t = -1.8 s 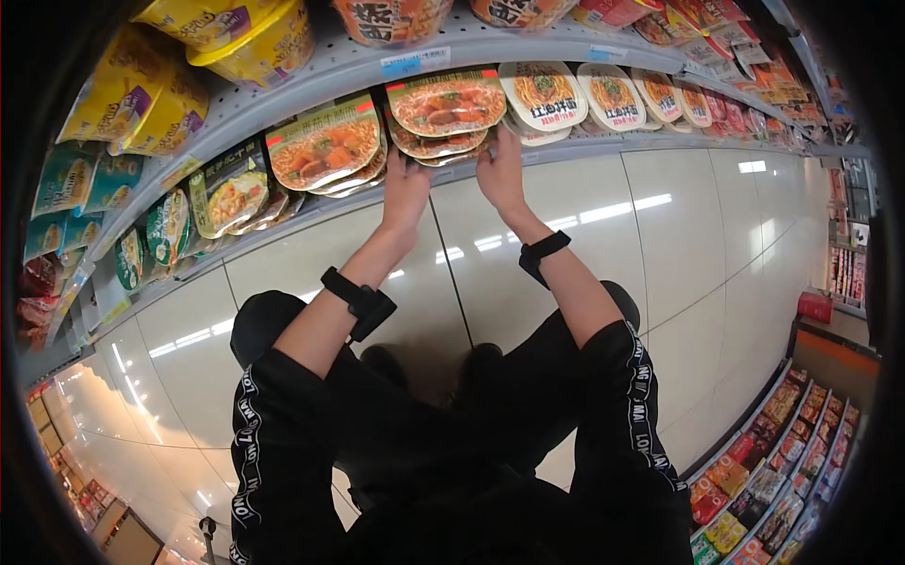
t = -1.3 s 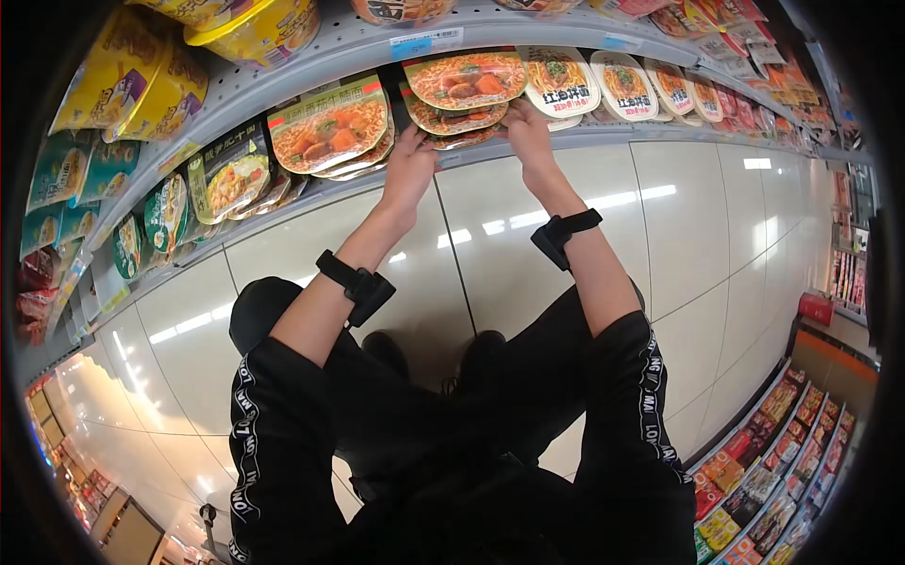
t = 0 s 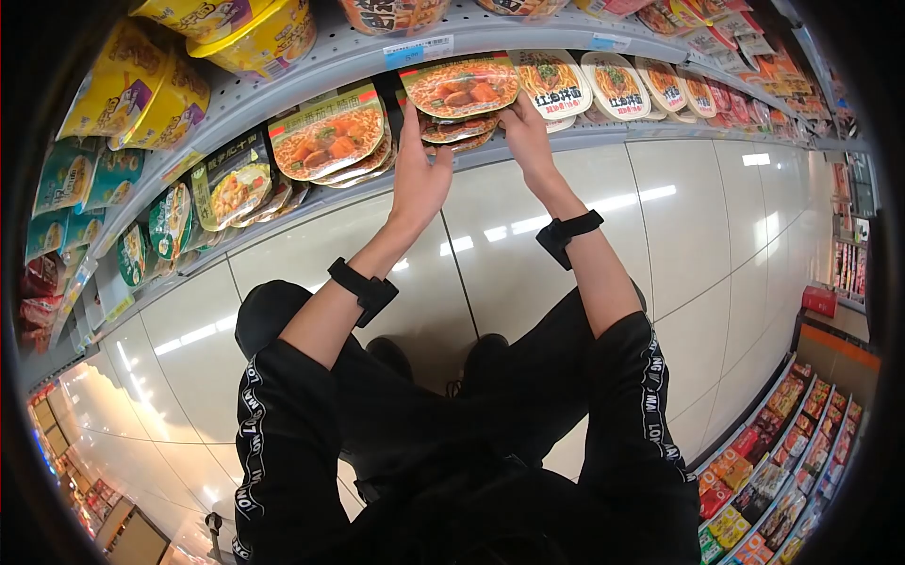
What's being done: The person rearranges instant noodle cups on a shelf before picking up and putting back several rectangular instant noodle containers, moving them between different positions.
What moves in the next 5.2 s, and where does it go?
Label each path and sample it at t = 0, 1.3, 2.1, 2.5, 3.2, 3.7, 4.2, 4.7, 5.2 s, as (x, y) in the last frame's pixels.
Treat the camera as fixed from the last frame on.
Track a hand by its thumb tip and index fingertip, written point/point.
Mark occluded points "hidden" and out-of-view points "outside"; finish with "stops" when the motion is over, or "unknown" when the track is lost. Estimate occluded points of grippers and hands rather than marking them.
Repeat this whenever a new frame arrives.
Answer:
left hand: (445, 149)/(408, 99) (440, 165)/(404, 123) (423, 125)/(407, 108) (405, 119)/(404, 111) (419, 115)/(407, 107) (414, 120)/(404, 113) (415, 122)/(398, 117) (414, 128)/(409, 118) (414, 134)/(411, 120)
right hand: (502, 109)/(497, 85) (490, 123)/(501, 96) (481, 131)/(488, 98) (483, 117)/(489, 94) (495, 105)/(493, 89) (493, 106)/(490, 92) (491, 103)/(490, 87) (494, 114)/(488, 100) (489, 115)/(485, 101)

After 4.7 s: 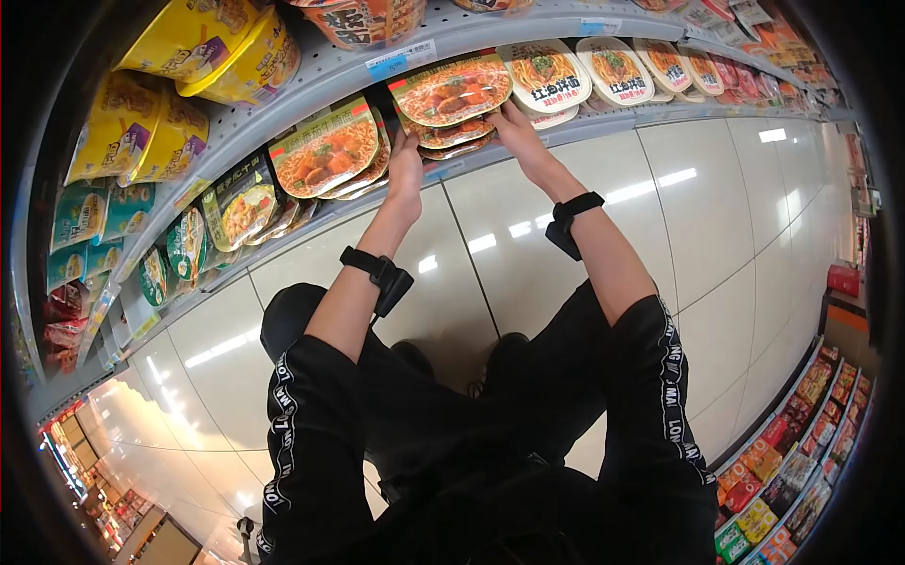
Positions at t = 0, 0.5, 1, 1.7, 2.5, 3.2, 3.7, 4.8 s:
left hand: (412, 135)/(408, 125) (412, 141)/(409, 127) (416, 138)/(407, 125) (435, 155)/(399, 128) (441, 141)/(417, 113) (449, 169)/(424, 145) (536, 142)/(535, 141) (637, 142)/(639, 155)
right hand: (490, 113)/(484, 99) (485, 115)/(481, 101) (489, 115)/(485, 100) (499, 121)/(503, 92) (486, 126)/(494, 93) (500, 125)/(506, 103) (614, 100)/(607, 102) (675, 118)/(677, 115)

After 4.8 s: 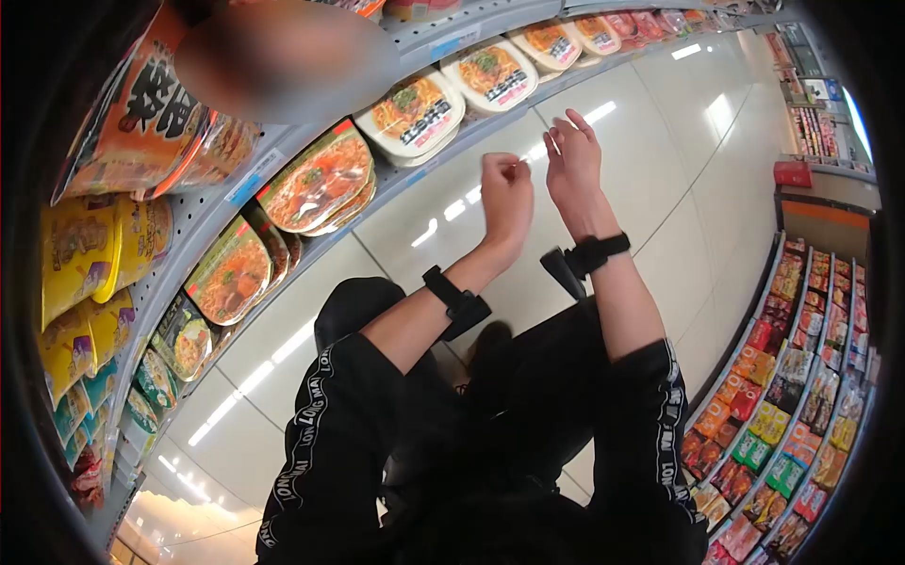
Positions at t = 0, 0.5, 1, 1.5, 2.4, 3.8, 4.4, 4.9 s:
white rectangular noodle container: (412, 112) (412, 112) (412, 112) (412, 112) (414, 113) (425, 121) (458, 143) (456, 155)
left hand: (521, 160)/(526, 173) (500, 150)/(507, 147) (465, 134)/(468, 140) (431, 129)/(447, 140) (426, 138)/(436, 150) (447, 153)/(459, 164) (445, 200)/(456, 204) (461, 172)/(446, 182)
right hand: (561, 117)/(564, 109) (514, 122)/(502, 112) (468, 155)/(459, 159) (470, 138)/(465, 142) (458, 141)/(450, 142) (476, 117)/(466, 130) (487, 110)/(455, 124) (484, 116)/(456, 129)

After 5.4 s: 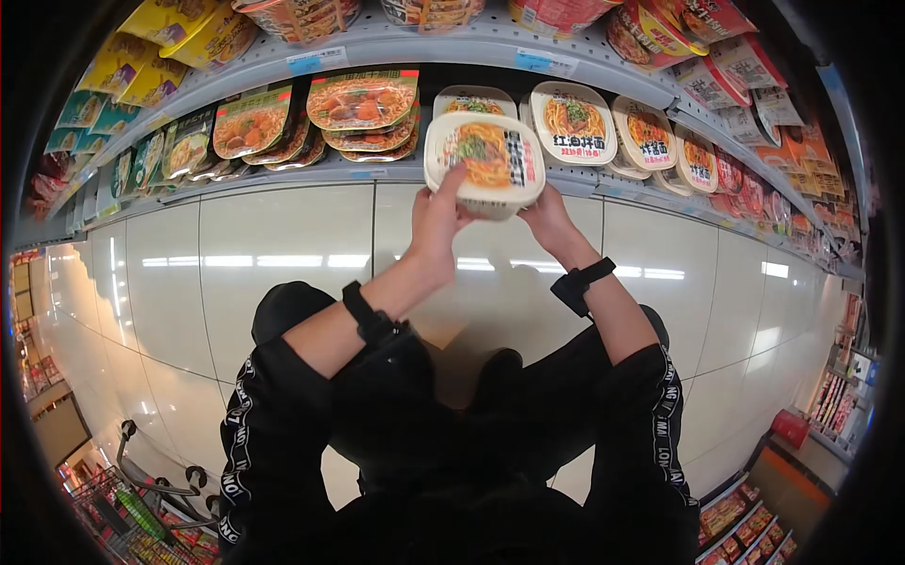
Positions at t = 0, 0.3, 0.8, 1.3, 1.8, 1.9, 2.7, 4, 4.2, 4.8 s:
white rectangular noodle container: (484, 160) (486, 116) (476, 101) (473, 100) (471, 104) (472, 104) (474, 98) (477, 111) stops
left hand: (463, 165)/(470, 172) (468, 121)/(465, 131) (451, 106)/(461, 116) (446, 102)/(453, 113) (445, 108)/(450, 117) (446, 108)/(451, 116) (448, 99)/(455, 109) (444, 120)/(441, 125) (444, 120)/(440, 126) (439, 125)/(443, 141)
right hand: (532, 169)/(508, 169) (522, 160)/(511, 164) (499, 149)/(499, 161) (500, 143)/(492, 153) (493, 145)/(490, 149) (495, 144)/(491, 148) (499, 145)/(495, 155) (494, 158)/(507, 146) stops

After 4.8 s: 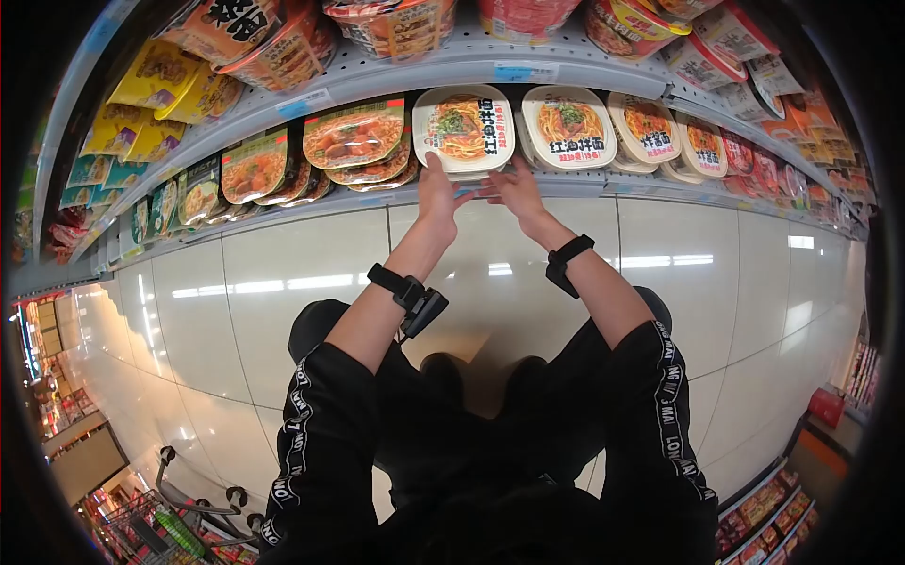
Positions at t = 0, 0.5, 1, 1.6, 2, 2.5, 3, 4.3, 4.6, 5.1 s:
left hand: (433, 150)/(442, 162) (486, 183)/(490, 201) (549, 150)/(546, 152) (554, 142)/(543, 142) (548, 133)/(539, 134) (545, 140)/(539, 141) (557, 178)/(536, 157) (538, 192)/(515, 172) (548, 187)/(515, 154) (558, 175)/(525, 141)
right hand: (491, 173)/(503, 155) (541, 183)/(540, 182) (596, 161)/(599, 155) (591, 160)/(589, 146) (614, 139)/(584, 147) (591, 137)/(584, 144) (604, 144)/(588, 150) (589, 136)/(591, 125) (596, 135)/(601, 125) (585, 144)/(583, 142)

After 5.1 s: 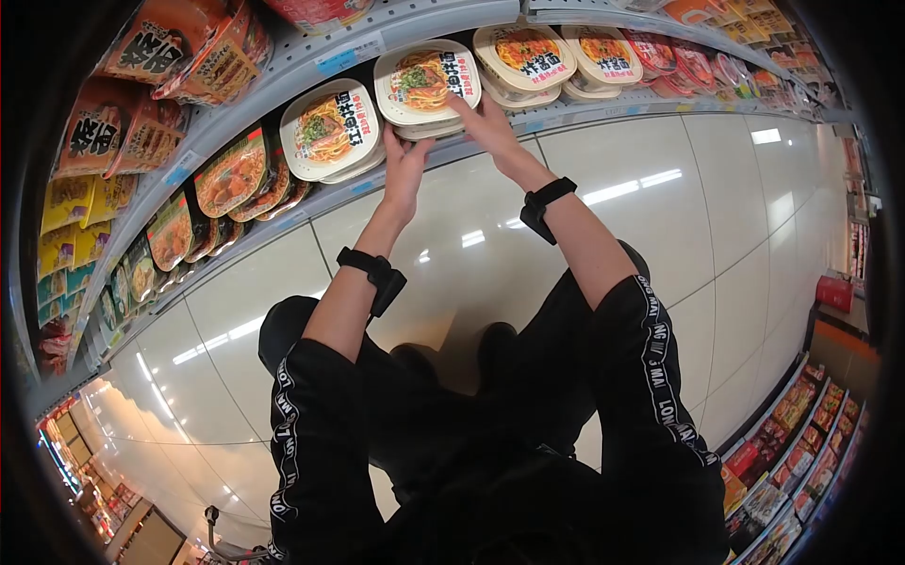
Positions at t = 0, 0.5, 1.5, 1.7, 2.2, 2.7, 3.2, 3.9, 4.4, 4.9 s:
left hand: (432, 139)/(396, 116) (428, 144)/(396, 112) (429, 155)/(396, 132) (426, 158)/(394, 133) (429, 170)/(396, 135) (429, 166)/(395, 138) (481, 169)/(489, 171) (545, 137)/(542, 131) (530, 114)/(516, 113) (561, 78)/(540, 84)
right hand: (451, 96)/(460, 95) (462, 78)/(462, 85) (459, 96)/(463, 97) (454, 101)/(463, 99) (454, 99)/(460, 100) (449, 104)/(459, 102) (508, 87)/(508, 104) (606, 95)/(596, 85) (571, 101)/(565, 98) (554, 106)/(554, 97)

